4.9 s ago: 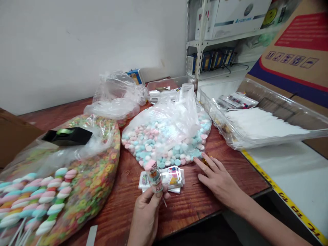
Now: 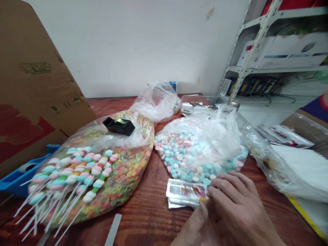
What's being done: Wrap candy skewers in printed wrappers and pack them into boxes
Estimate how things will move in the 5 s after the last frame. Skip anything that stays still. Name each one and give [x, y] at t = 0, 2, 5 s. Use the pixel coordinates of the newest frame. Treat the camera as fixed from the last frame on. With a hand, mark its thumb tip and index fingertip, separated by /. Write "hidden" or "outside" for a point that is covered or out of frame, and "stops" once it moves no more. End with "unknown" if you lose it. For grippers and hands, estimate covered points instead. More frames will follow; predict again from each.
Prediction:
printed clear wrapper: [189, 191] [124, 222] [197, 210]
left hand: [211, 205]/[215, 198] [122, 210]/[124, 214] [191, 189]/[193, 191]
right hand: [215, 199]/[207, 194] [164, 209]/[160, 197] [213, 243]/outside

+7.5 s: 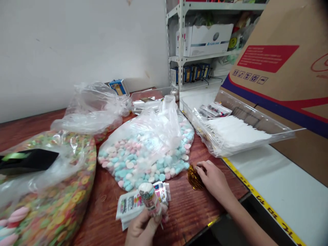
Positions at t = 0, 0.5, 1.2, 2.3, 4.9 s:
pastel candy skewer: [150, 199] [151, 188] [181, 189] [172, 180] hidden
printed clear wrapper: [150, 199] [151, 188] [181, 189] [172, 180] hidden
gold twist tie: hidden [199, 167] [179, 203] [167, 199] hidden
printed clear wrapper: [136, 201] [136, 201] [136, 201] [136, 201] [136, 209]
left hand: [161, 214]/[163, 213] [159, 204]/[161, 200] [163, 209]/[170, 193] [165, 198]/[170, 198] outside
right hand: [199, 168]/[197, 170] [205, 162]/[203, 163] [190, 220]/[179, 215] [169, 201]/[166, 200] [146, 199]/[145, 198]

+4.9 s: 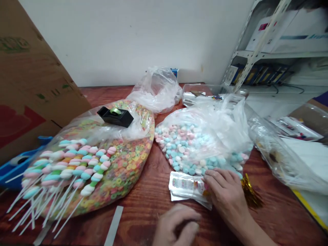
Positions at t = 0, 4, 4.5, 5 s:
printed clear wrapper: [190, 185] [179, 182] [182, 182] [189, 186]
left hand: [199, 229]/[203, 223] [187, 178]/[186, 176] [194, 177]/[196, 186] [191, 176]/[198, 182]

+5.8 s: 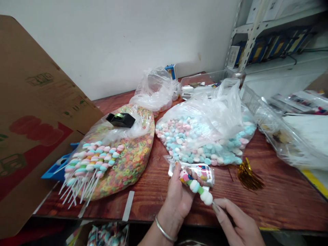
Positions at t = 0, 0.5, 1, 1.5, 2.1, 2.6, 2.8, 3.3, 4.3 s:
green, white and pink candy skewer: [196, 187] [196, 187] [197, 186] [197, 186] [199, 181] [196, 184] [196, 184] [202, 181] [197, 186]
printed clear wrapper: [182, 174] [179, 170] [180, 170] [181, 169] [188, 166] [184, 171] [185, 170] [189, 169] [184, 172]
left hand: [181, 162]/[190, 171] [183, 162]/[184, 163] [185, 163]/[186, 164] [185, 162]/[190, 164] [192, 168]/[191, 160] [186, 162]/[188, 165] [186, 162]/[189, 164] [191, 165]/[193, 164] [184, 161]/[191, 164]
right hand: [216, 211]/[209, 208] [212, 208]/[210, 217] unknown

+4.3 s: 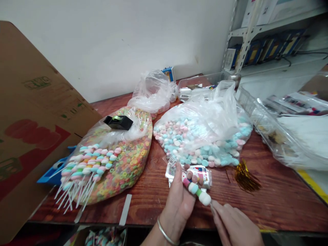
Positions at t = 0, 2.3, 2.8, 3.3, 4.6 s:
green, white and pink candy skewer: [194, 189] hidden hidden hidden [192, 170]
printed clear wrapper: [181, 174] [176, 170] [175, 171] [178, 169] [192, 170]
left hand: [181, 163]/[188, 167] [187, 166]/[190, 169] [175, 162]/[185, 168] [180, 164]/[190, 170] [202, 174]/[206, 178]

